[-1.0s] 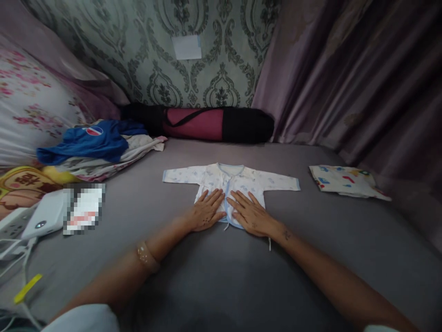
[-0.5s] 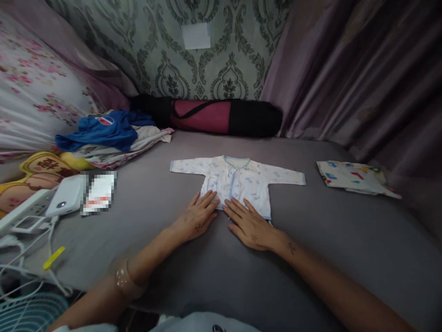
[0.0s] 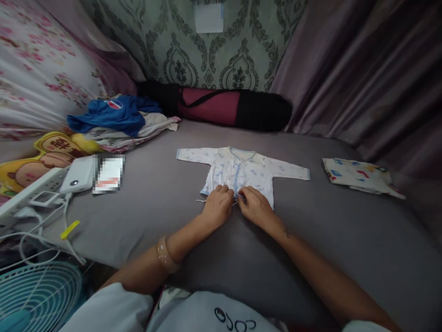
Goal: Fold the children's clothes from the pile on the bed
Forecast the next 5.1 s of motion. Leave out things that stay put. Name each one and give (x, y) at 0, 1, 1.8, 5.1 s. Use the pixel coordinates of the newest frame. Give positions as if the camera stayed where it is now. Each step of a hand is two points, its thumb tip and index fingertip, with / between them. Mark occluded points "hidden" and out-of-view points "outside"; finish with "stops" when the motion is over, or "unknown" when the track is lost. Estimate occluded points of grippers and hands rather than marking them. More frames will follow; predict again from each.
left hand: (231, 199)/(232, 200) (203, 192)/(206, 182) (201, 190)/(206, 179) (269, 168)/(268, 161)
right hand: (240, 197)/(238, 197) (231, 181)/(228, 174) (220, 185)/(220, 172) (290, 145)/(288, 145)

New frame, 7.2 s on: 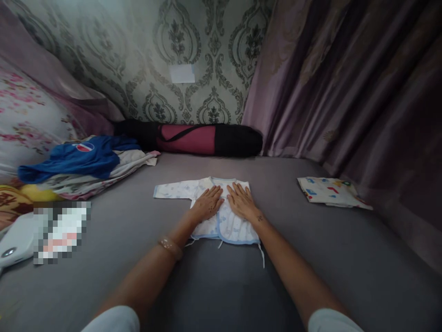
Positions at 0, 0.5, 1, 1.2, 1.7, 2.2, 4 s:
left hand: (223, 200)/(223, 191) (222, 200)/(221, 190) (220, 198)/(220, 190) (221, 199)/(220, 189) (220, 197)/(221, 190) (149, 185)/(150, 186) (165, 181)/(170, 178)
right hand: (229, 196)/(228, 187) (237, 194)/(240, 185) (238, 194)/(242, 185) (238, 194)/(241, 185) (237, 194)/(242, 185) (235, 193)/(240, 181) (194, 190)/(198, 181)

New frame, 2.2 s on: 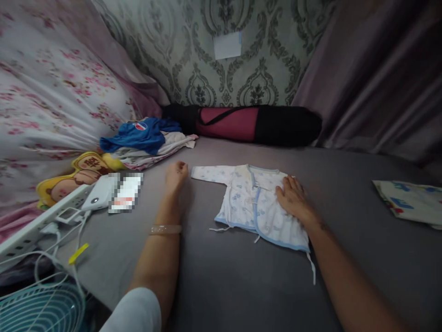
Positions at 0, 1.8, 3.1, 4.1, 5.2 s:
left hand: (187, 165)/(189, 167) (201, 164)/(207, 161) (260, 177)/(263, 171) (239, 180)/(242, 173) (245, 182)/(249, 173)
right hand: (276, 187)/(282, 175) (229, 177)/(233, 168) (274, 173)/(268, 173) (273, 184)/(271, 173) (247, 185)/(245, 174)

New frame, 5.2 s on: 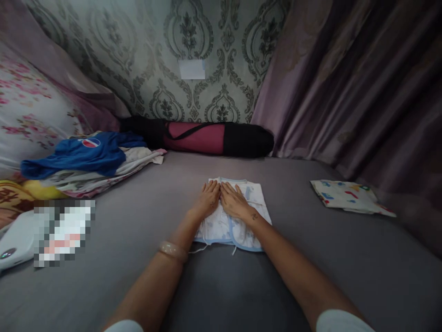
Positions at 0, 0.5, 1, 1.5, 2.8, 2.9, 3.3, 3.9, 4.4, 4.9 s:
white baby shirt with blue trim: (231, 213) (232, 213) (233, 212) (232, 211) (235, 213) (235, 213) (235, 212) (235, 212) (238, 225) (240, 225)
left hand: (218, 194)/(221, 184) (220, 195)/(219, 186) (220, 195)/(218, 185) (211, 191)/(210, 187) (205, 225)/(204, 223) (200, 236)/(203, 225) (187, 231)/(197, 226) (201, 228)/(210, 222) (197, 249)/(211, 245) (207, 224)/(205, 220)
right hand: (221, 196)/(217, 186) (225, 198)/(224, 186) (239, 200)/(237, 191) (273, 209)/(270, 211) (274, 237)/(266, 234) (278, 246)/(265, 235) (278, 239)/(268, 237) (281, 242)/(258, 228) (293, 258)/(267, 245) unknown

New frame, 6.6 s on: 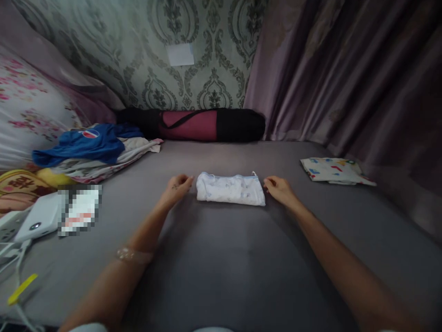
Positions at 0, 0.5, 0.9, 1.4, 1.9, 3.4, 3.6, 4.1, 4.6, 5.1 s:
left hand: (195, 177)/(192, 185) (202, 199)/(199, 202) (202, 198)/(200, 201) (197, 201)/(195, 206) (191, 196)/(193, 198) (224, 192)/(223, 183) (222, 189)/(222, 180) (214, 184)/(218, 178) (201, 173)/(206, 169) (195, 173)/(200, 169)
right hand: (264, 181)/(262, 184) (261, 203)/(263, 205) (259, 201)/(262, 203) (264, 201)/(266, 207) unknown

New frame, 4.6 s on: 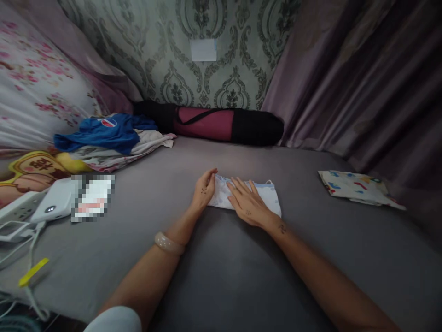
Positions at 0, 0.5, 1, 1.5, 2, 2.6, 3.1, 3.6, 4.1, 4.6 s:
white baby shirt with blue trim: (243, 196) (243, 196) (243, 197) (243, 197) (245, 196) (244, 196) (244, 195) (254, 201) (247, 198) (236, 198)
left hand: (214, 174)/(219, 170) (208, 173)/(213, 169) (203, 173)/(208, 169) (205, 173)/(210, 168) (233, 186)/(237, 182) (243, 197)/(242, 188) (243, 192)/(242, 186) (250, 201)/(251, 193) (250, 201)/(254, 194) (225, 182)/(232, 180)
right hand: (233, 196)/(229, 183) (228, 200)/(226, 188) (209, 192)/(207, 177) (211, 190)/(209, 178) (278, 183)/(273, 188) (266, 194)/(269, 201) (263, 189)/(263, 192) (275, 202)/(272, 199) (263, 192)/(261, 191) (246, 188)/(246, 190)

